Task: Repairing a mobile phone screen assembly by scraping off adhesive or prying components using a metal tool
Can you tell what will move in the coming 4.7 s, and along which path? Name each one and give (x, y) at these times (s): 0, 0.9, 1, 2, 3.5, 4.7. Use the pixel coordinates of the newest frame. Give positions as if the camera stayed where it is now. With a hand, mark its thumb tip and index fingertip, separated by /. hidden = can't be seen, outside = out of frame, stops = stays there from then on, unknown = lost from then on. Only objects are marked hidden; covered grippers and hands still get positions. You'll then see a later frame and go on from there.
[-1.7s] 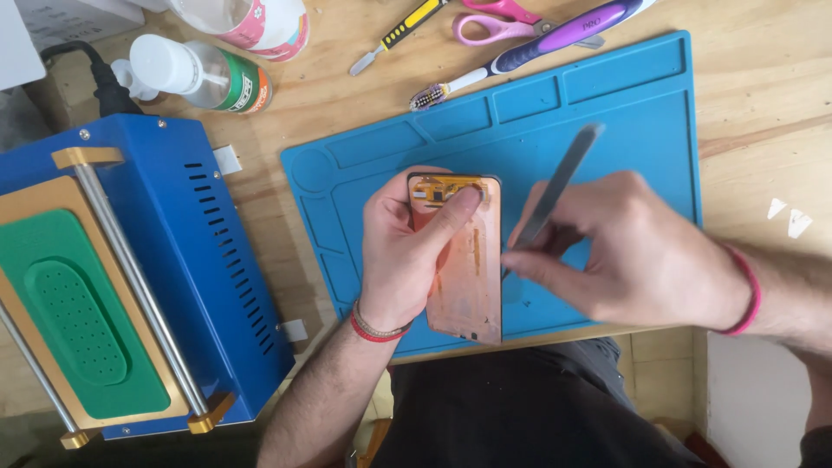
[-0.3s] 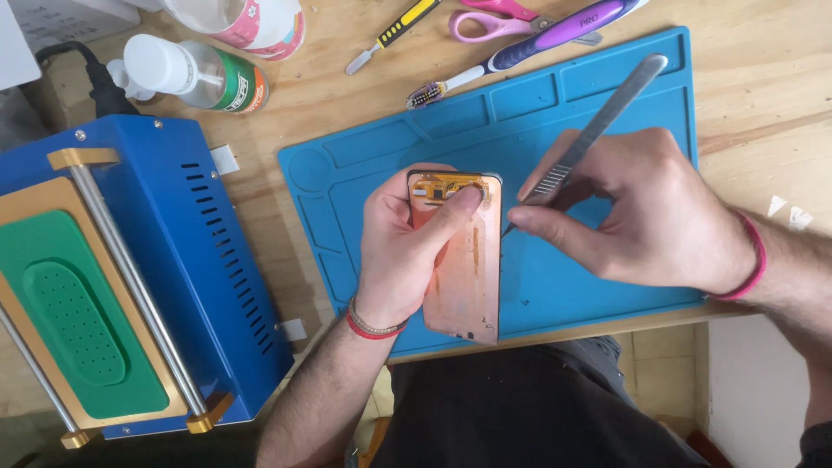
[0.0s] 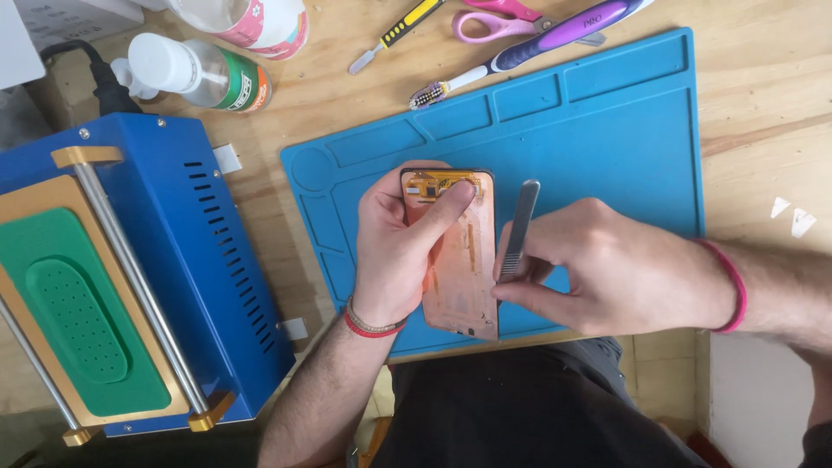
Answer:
copper-backed phone screen assembly: (455, 254) (463, 243) (463, 241) (400, 166) (436, 179) (434, 194)
metal scalpel: (517, 241) (529, 147) (533, 132) (512, 145) (508, 162) (605, 97)
left hand: (469, 187)/(458, 181) (430, 186)/(450, 160) (444, 190)/(447, 157) (436, 192)/(406, 170) (472, 204)/(439, 169) (455, 221)/(447, 173)
right hand: (501, 297)/(524, 286) (512, 224)/(559, 207) (502, 239)/(567, 195) (507, 286)/(524, 214) (486, 269)/(540, 226) (581, 162)/(557, 179)

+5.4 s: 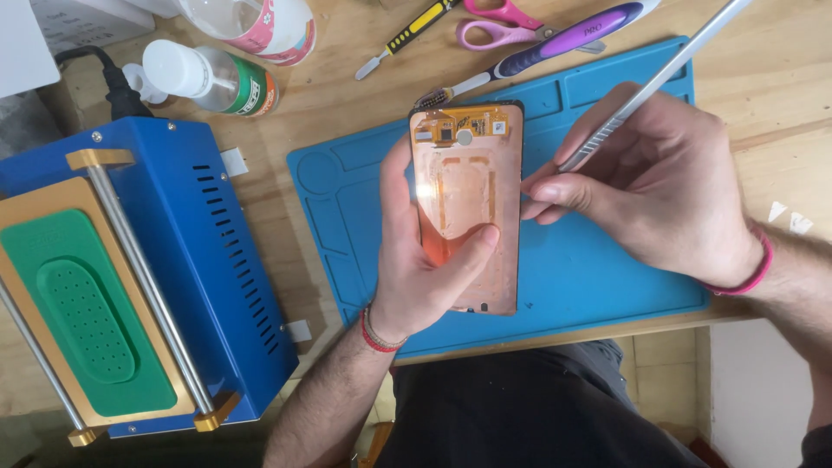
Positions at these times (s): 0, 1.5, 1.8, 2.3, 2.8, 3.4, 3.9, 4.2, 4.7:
copper-backed phone screen assembly: (468, 208) (481, 220) (485, 227) (511, 220) (486, 226) (486, 227) (487, 228) (483, 227) (476, 223)
metal scalpel: (632, 104) (648, 121) (624, 135) (639, 133) (657, 114) (640, 117) (646, 99) (613, 136) (570, 196)
left hand: (492, 229)/(435, 132) (494, 233)/(445, 140) (496, 232)/(456, 138) (516, 232)/(490, 134) (491, 233)/(461, 135) (492, 230)/(462, 134) (491, 233)/(466, 137) (490, 231)/(467, 140) (488, 224)/(458, 137)
right hand: (542, 195)/(568, 162) (548, 219)/(576, 189) (547, 240)/(561, 210) (583, 193)/(604, 155) (569, 195)/(569, 186) (560, 210)/(563, 191) (562, 181)/(569, 174) (549, 219)/(553, 206) (516, 283)/(520, 271)

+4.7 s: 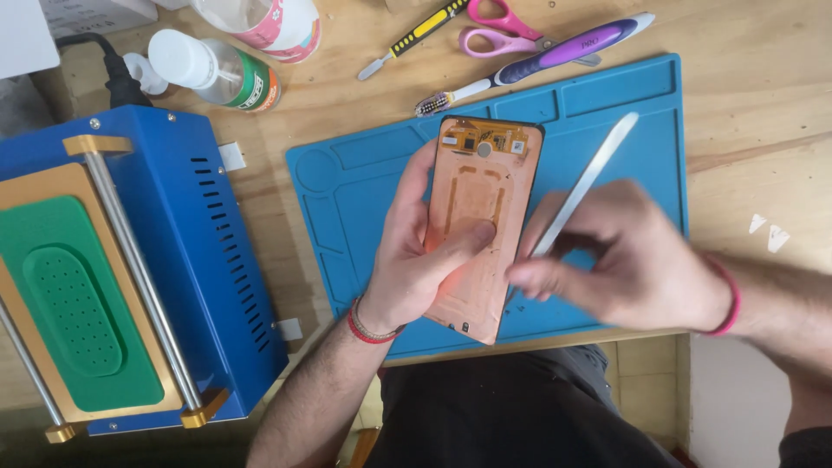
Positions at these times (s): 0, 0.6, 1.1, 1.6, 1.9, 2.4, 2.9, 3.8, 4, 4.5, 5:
copper-backed phone screen assembly: (478, 226) (480, 230) (482, 230) (484, 232) (483, 232) (484, 232) (479, 230) (409, 192) (397, 184) (396, 184) (467, 221)
metal scalpel: (572, 203) (602, 183) (627, 179) (631, 165) (626, 176) (591, 206) (570, 250) (625, 128) (529, 215) (547, 188) (628, 89)
left hand: (491, 227)/(463, 143) (489, 230)/(463, 142) (490, 232)/(463, 143) (492, 235)/(467, 145) (491, 235)/(466, 144) (491, 238)/(466, 149) (487, 232)/(456, 137) (422, 193)/(348, 133) (408, 190)/(332, 141) (404, 188)/(335, 144) (288, 199)/(435, 185)
right hand: (519, 285)/(522, 274) (527, 253)/(542, 245) (547, 250)/(554, 238) (548, 234)/(560, 225) (548, 249)/(555, 235) (527, 279)/(533, 266) (513, 314)/(518, 309) (564, 197)/(548, 188) (492, 277)/(493, 269) (503, 247)/(508, 239) (562, 164)/(562, 154)

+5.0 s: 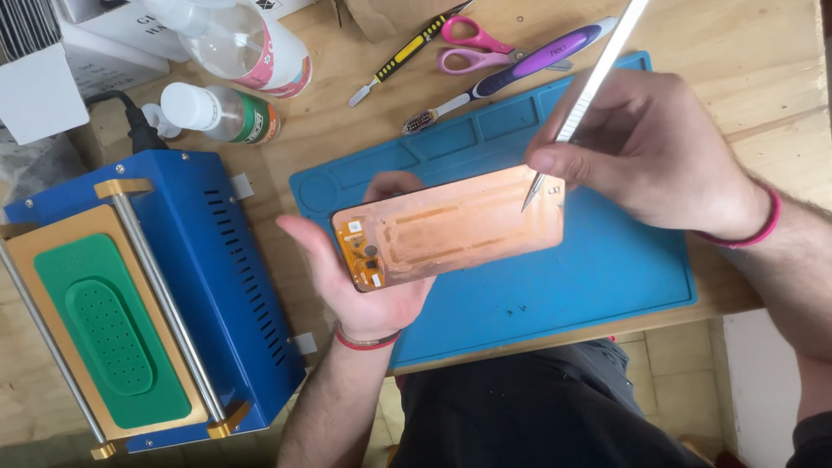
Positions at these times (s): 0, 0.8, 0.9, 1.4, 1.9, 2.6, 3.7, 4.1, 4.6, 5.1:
copper-backed phone screen assembly: (451, 226) (481, 289) (487, 288) (495, 307) (495, 309) (482, 305) (486, 306) (484, 307) stops
metal scalpel: (588, 91) (584, 108) (580, 108) (558, 160) (553, 163) (553, 169) (550, 160) (552, 160) (550, 167) (562, 158)
left hand: (286, 220)/(419, 195) (515, 274)/(513, 260) (517, 275)/(522, 261) (535, 290)/(489, 315) (534, 291)/(515, 313) (521, 287)/(474, 304) (528, 293)/(474, 294) (525, 293)/(512, 294) (517, 291)/(523, 282) (521, 291)/(466, 302)
right hand: (535, 165)/(536, 156) (535, 195)/(547, 166) (525, 217)/(532, 186) (502, 242)/(509, 227) (501, 245)/(505, 230) (500, 245)/(507, 231) (500, 244)/(512, 226) (501, 244)/(515, 227) (512, 253)/(525, 239) (515, 247)/(528, 231)

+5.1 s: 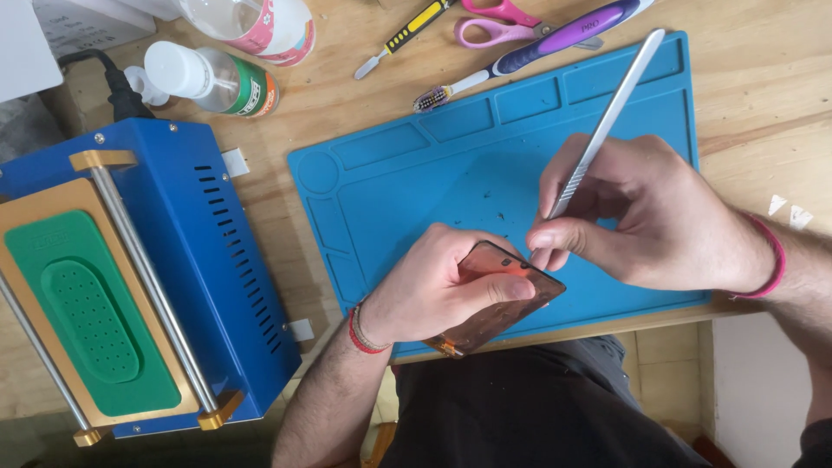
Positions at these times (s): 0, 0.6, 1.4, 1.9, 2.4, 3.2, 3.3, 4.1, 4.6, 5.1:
copper-backed phone screen assembly: (495, 296) (488, 292) (469, 278) (471, 273) (478, 281) (471, 280) (473, 281) (472, 280) (473, 286) (475, 291)
metal scalpel: (594, 146) (595, 149) (602, 126) (647, 122) (678, 134) (635, 143) (632, 143) (642, 131) (656, 138) (659, 117)
left hand: (540, 287)/(477, 296) (528, 276)/(500, 290) (493, 242)/(490, 252) (519, 243)/(516, 238) (524, 250)/(526, 248) (516, 243)/(518, 245) (516, 240)/(515, 241) (515, 236)/(514, 241) (516, 236)/(516, 242) (520, 244)/(514, 244)
right hand: (536, 241)/(549, 224) (537, 244)/(551, 226) (539, 219)/(556, 198) (552, 220)/(564, 187) (557, 227)/(570, 193) (539, 233)/(549, 210) (531, 230)/(545, 208) (538, 222)/(558, 198) (542, 228)/(561, 197) (554, 220)/(569, 189)

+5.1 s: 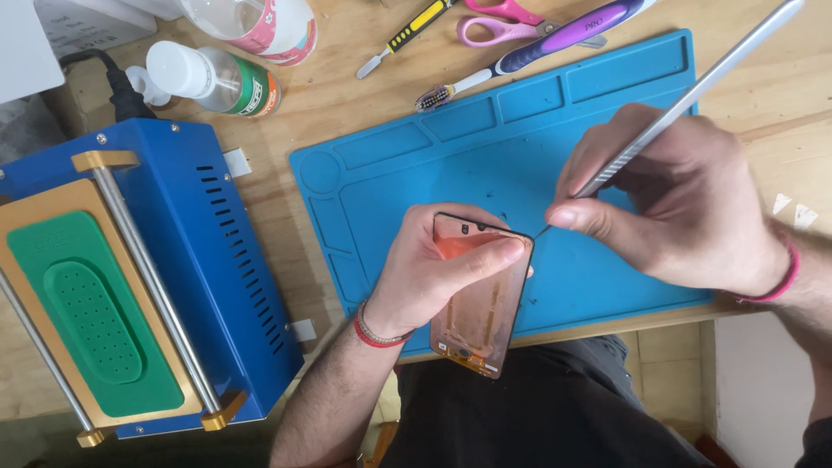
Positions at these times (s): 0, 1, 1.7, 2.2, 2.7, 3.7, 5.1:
copper-backed phone screen assembly: (478, 294) (479, 295) (471, 291) (463, 283) stops
metal scalpel: (663, 121) (648, 151) (576, 235) (621, 180) (590, 192) (611, 171) (613, 166)
left hand: (524, 247)/(517, 247) (523, 247)/(522, 248) (510, 235)/(509, 244) (481, 213)/(486, 220) (488, 212)/(492, 224) (501, 220)/(501, 228) (491, 215)/(494, 228)
right hand: (558, 224)/(573, 192) (548, 245)/(560, 216) (519, 309)/(536, 290) (535, 269)/(534, 248) (520, 274)/(531, 256) (527, 253)/(540, 236) (534, 264)/(545, 244)

